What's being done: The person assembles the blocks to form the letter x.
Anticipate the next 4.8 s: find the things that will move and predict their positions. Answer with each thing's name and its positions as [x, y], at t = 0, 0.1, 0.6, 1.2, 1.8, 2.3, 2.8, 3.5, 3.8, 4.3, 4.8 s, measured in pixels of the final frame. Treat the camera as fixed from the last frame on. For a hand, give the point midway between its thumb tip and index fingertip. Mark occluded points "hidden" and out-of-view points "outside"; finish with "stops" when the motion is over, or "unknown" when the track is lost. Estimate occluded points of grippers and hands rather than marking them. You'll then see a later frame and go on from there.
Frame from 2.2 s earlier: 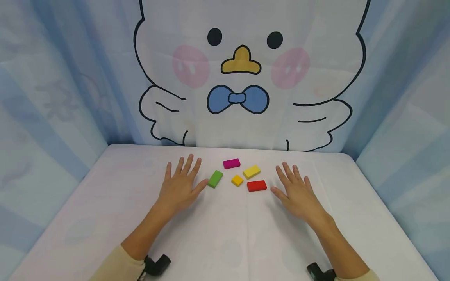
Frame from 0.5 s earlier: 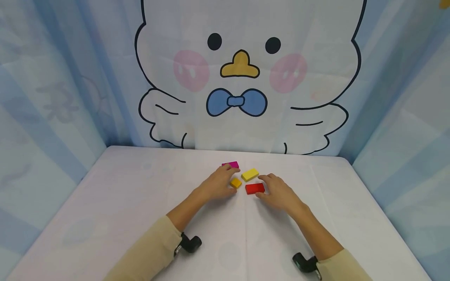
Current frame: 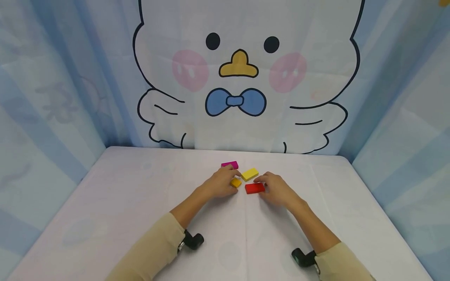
small orange-yellow square block: [236, 183] [236, 183] [236, 183] [236, 187] [231, 195] [230, 206] stops
left hand: [241, 183] [241, 184] [240, 184] [239, 188] [235, 197] [233, 206] [235, 210] [237, 209] [238, 208] [232, 210] [233, 217]

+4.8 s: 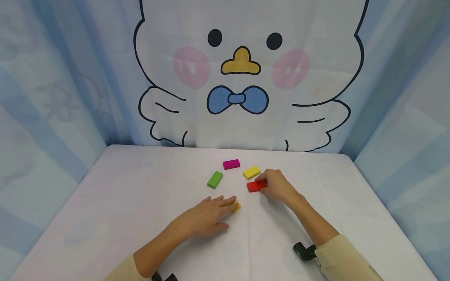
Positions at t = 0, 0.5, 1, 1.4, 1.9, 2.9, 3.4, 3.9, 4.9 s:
red rectangular block: [257, 187] [256, 186] [256, 186] [256, 186] [256, 189] [256, 205] [253, 212] stops
right hand: [259, 186] [259, 186] [259, 185] [259, 185] [259, 188] [258, 204] [256, 212] [254, 208] [253, 214]

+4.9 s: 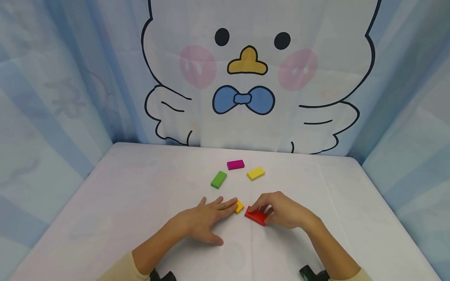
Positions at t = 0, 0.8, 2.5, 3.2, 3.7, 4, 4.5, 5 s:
red rectangular block: [256, 216] [253, 218] hidden [249, 220] stops

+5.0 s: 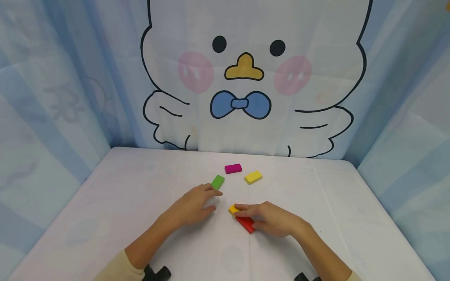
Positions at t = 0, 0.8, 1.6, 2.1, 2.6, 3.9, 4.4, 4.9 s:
green rectangular block: [217, 183] [217, 183] [218, 183] [218, 185] [215, 189] [215, 211] [219, 217] [219, 218]
left hand: [221, 202] [217, 183] [223, 184] [223, 186] [220, 190] [220, 213] [224, 218] [222, 218]

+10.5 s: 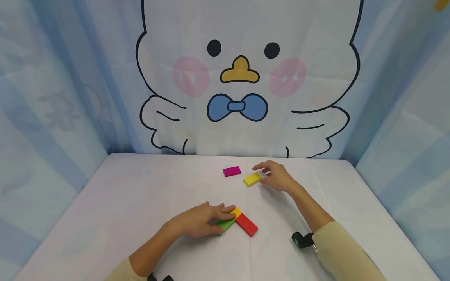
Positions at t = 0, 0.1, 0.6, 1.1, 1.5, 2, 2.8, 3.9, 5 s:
yellow rectangular block: [252, 180] [252, 180] [252, 179] [251, 180] [252, 180] [251, 182] [248, 192] [246, 202] [244, 203]
right hand: [257, 174] [258, 174] [254, 177] [254, 177] [254, 177] [253, 180] [250, 190] [247, 200] [246, 202]

